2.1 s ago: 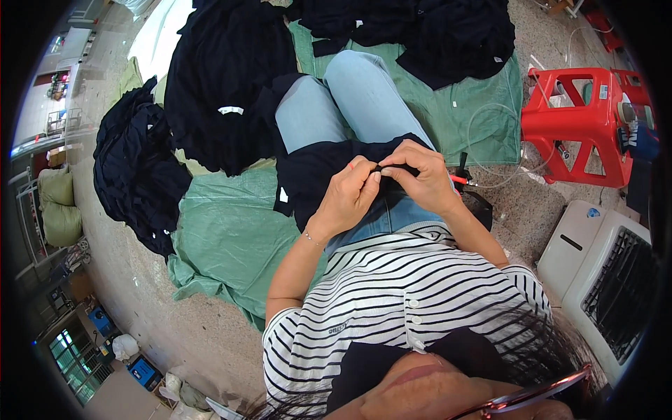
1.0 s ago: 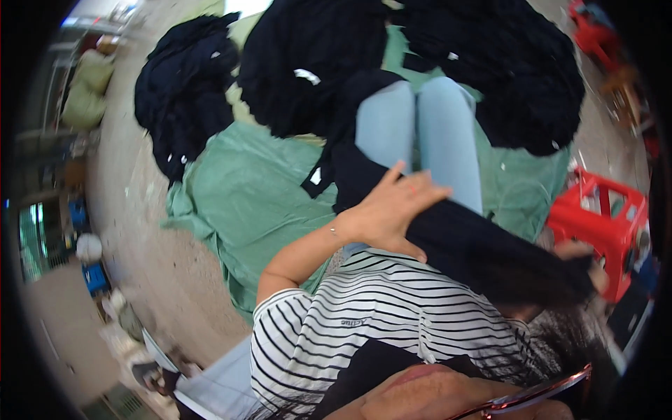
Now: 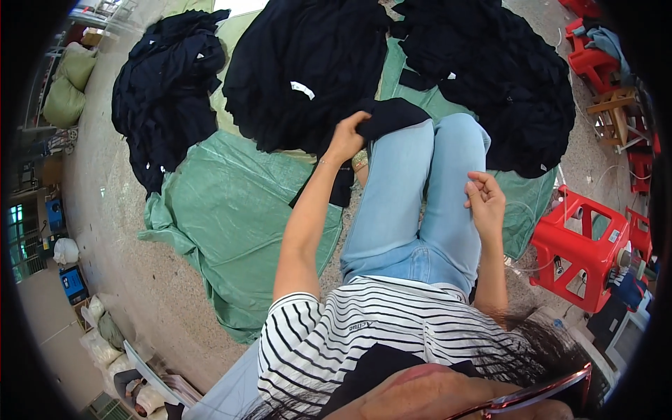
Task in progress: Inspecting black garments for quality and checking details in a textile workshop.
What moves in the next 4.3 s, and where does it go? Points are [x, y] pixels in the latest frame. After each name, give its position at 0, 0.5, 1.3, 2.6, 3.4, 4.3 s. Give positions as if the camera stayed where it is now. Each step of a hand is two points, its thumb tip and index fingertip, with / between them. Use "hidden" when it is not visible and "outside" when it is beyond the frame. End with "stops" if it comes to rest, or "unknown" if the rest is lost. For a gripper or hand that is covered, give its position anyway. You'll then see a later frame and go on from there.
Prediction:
black buttoned garment: [368, 128] [447, 201] [439, 203] [472, 218] [474, 217] [429, 207]
left hand: [361, 132]/[363, 111] [473, 260]/[489, 250] [418, 233]/[419, 215] [465, 174]/[467, 167] [461, 168]/[455, 168] [444, 222]/[439, 213]
right hand: [466, 184]/[467, 172] [538, 204]/[547, 187] [466, 169]/[459, 138] [503, 172]/[501, 161] [453, 204]/[461, 199] [453, 219]/[457, 215]

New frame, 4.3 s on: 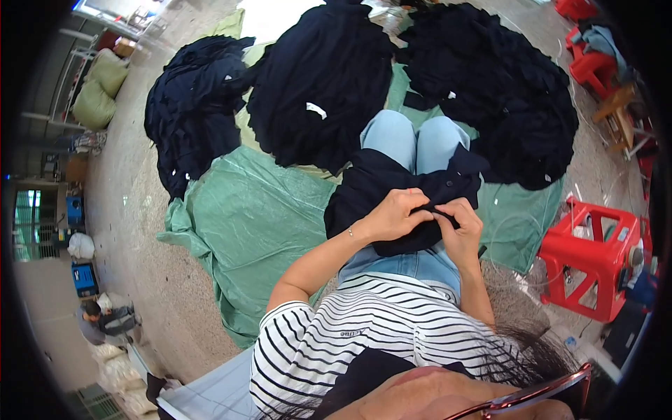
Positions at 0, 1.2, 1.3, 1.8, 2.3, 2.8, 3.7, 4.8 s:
black buttoned garment: [404, 191] [405, 194] [406, 192] [415, 196] [413, 196] [414, 193] [410, 194] [421, 204]
left hand: [430, 216]/[425, 207] [419, 207]/[415, 212] [420, 204]/[415, 211] [438, 186]/[432, 201] [431, 202]/[430, 203] [426, 207]/[423, 212] [425, 217]/[424, 212] [431, 183]/[434, 186]
right hand: [439, 213]/[441, 207] [425, 205]/[424, 209] [425, 207]/[424, 210] [406, 231]/[415, 220] [437, 220]/[444, 214] [436, 218]/[441, 210] [433, 213]/[433, 212] [436, 223]/[438, 218]

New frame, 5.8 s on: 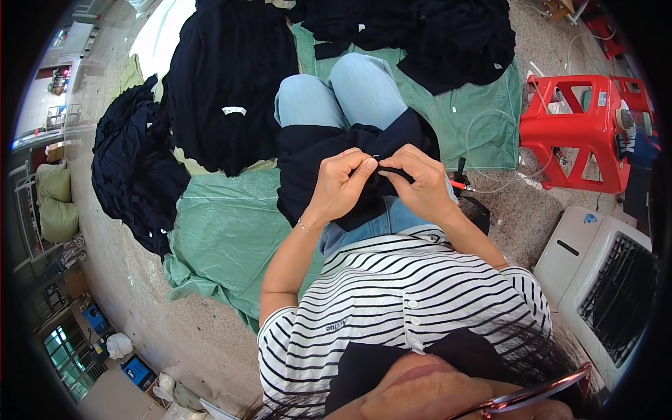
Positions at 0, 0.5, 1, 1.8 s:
black buttoned garment: [352, 152] [348, 156] [327, 171] [31, 167]
left hand: [376, 165]/[369, 163] [374, 173]/[371, 171] [388, 188]/[370, 145] [49, 158]/[27, 189]
right hand: [386, 174]/[386, 162] [385, 170]/[386, 164] [393, 202]/[386, 185] [410, 107]/[406, 92]

